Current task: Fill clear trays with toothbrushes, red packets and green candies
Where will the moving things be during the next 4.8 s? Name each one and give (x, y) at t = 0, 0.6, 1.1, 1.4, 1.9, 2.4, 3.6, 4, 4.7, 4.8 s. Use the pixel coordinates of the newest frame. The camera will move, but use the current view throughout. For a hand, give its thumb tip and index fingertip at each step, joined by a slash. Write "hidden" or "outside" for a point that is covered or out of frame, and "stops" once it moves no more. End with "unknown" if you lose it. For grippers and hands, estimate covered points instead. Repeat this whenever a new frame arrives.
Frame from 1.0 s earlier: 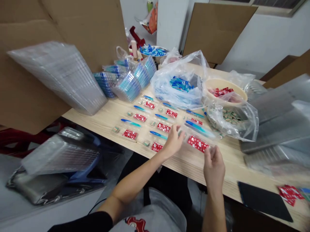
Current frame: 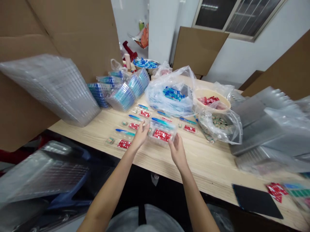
stack of filled clear trays: (161, 131) (165, 134) (119, 138) (121, 138) (131, 116) (139, 128) (162, 149) (162, 149) (160, 148) (163, 148)
filled clear tray: (142, 112) (142, 112) (142, 112) (142, 112) (142, 112) (142, 112) (124, 132) (123, 132) (128, 125) (144, 134)
left hand: (148, 126)/(147, 123) (151, 125)/(152, 124) (98, 125)/(106, 129) (100, 130)/(108, 134) (120, 103)/(126, 109) (128, 123)/(130, 125) (114, 141)/(115, 137) (113, 142)/(112, 140) (115, 139)/(113, 137) (127, 145)/(126, 142)

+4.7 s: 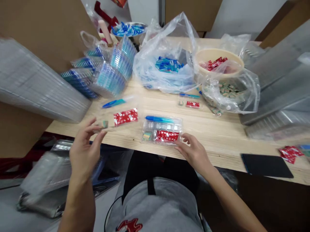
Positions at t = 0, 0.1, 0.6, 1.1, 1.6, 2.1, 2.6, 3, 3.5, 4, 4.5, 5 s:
stack of filled clear trays: (162, 130) (165, 130) (160, 129) (161, 131) (163, 131) (165, 129) (165, 130) (166, 129) (164, 128) (157, 113) (137, 99) (114, 107)
filled clear tray: (118, 113) (138, 119) hidden hidden hidden hidden hidden hidden hidden hidden hidden hidden
filled clear tray: (189, 101) (189, 101) (189, 101) (189, 101) (191, 103) (199, 114) hidden hidden hidden hidden hidden hidden
left hand: (105, 131)/(103, 129) (119, 136)/(117, 133) (146, 142)/(147, 138) (164, 145)/(166, 131) (166, 144)/(168, 130) (164, 143)/(156, 125) (158, 147)/(149, 122) (155, 141)/(149, 121) (150, 134)/(147, 119) (140, 109)/(138, 108) (128, 104)/(127, 99) (104, 109)/(105, 106)
right hand: (178, 146)/(175, 142) (179, 145)/(177, 142) (178, 148)/(180, 141) (179, 150)/(178, 139) (195, 107)/(194, 111) (198, 136)/(197, 134) (174, 145)/(171, 142) (179, 135)/(192, 120) (174, 132)/(188, 115) (170, 112)/(170, 107) (133, 100)/(143, 91) (106, 116)/(128, 108)

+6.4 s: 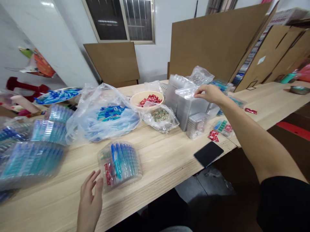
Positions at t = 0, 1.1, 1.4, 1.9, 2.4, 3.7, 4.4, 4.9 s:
empty clear tray: hidden (156, 174) (156, 171) (154, 170) (156, 174) (152, 162) (120, 206) (92, 166)
left hand: (100, 178)/(100, 171) (167, 183)/(170, 183) (166, 180)/(170, 183) (165, 178)/(167, 181) (164, 179)/(168, 180) (132, 167)/(136, 174) (106, 231)/(108, 214) (42, 206)/(51, 184)
right hand: (191, 97)/(195, 97) (168, 189)/(163, 185) (168, 195)/(169, 178) (163, 194)/(168, 174) (160, 197)/(168, 175) (173, 160)/(172, 153) (143, 189)/(140, 167) (112, 173)/(101, 161)

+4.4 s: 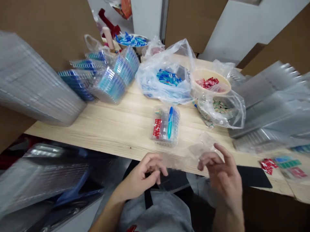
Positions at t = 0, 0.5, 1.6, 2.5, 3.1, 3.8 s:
stack of filled clear trays: (165, 125) (165, 125) (166, 124) (107, 128) (91, 104) (114, 110)
empty clear tray: (177, 164) (166, 120) hidden hidden hidden hidden
left hand: (160, 171)/(161, 161) (132, 125)/(135, 113) (160, 128)/(161, 118) (111, 114)/(106, 109) (89, 99)/(76, 95) (122, 117)/(110, 104)
right hand: (208, 170)/(208, 149) (182, 136)/(183, 121) (179, 125)/(181, 118) (116, 131)/(133, 129) (97, 125)/(105, 112) (126, 126)/(123, 119)

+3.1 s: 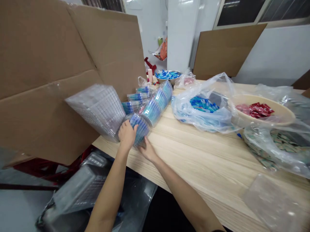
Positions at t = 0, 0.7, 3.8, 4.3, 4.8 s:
stack of filled clear trays: (137, 130) (154, 137) (180, 95) (177, 98) (177, 98)
plastic bag of blue toothbrushes: (203, 106) (203, 106) (214, 112) (220, 111) (220, 111)
left hand: (136, 125)/(128, 122) (160, 144)/(151, 131) (182, 99)/(177, 90) (191, 131)/(194, 130) outside/(255, 187)
right hand: (137, 148)/(143, 135) (162, 153)/(159, 145) (206, 99)/(208, 98) (223, 129)/(233, 113) (249, 163)/(217, 145)

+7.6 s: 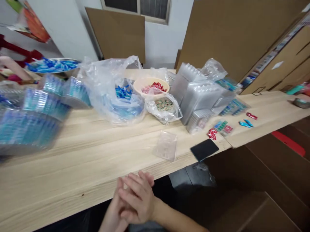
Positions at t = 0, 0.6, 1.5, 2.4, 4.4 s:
empty clear tray: (166, 146) (166, 146) (144, 153) (139, 164) hidden
left hand: (118, 178)/(145, 177) (164, 186)/(164, 167) (144, 169)/(144, 170) (136, 184)/(137, 176) (85, 188)/(90, 181)
right hand: (121, 215)/(120, 189) (161, 165)/(162, 150) (160, 158)/(158, 152) (138, 184)/(135, 163) unknown

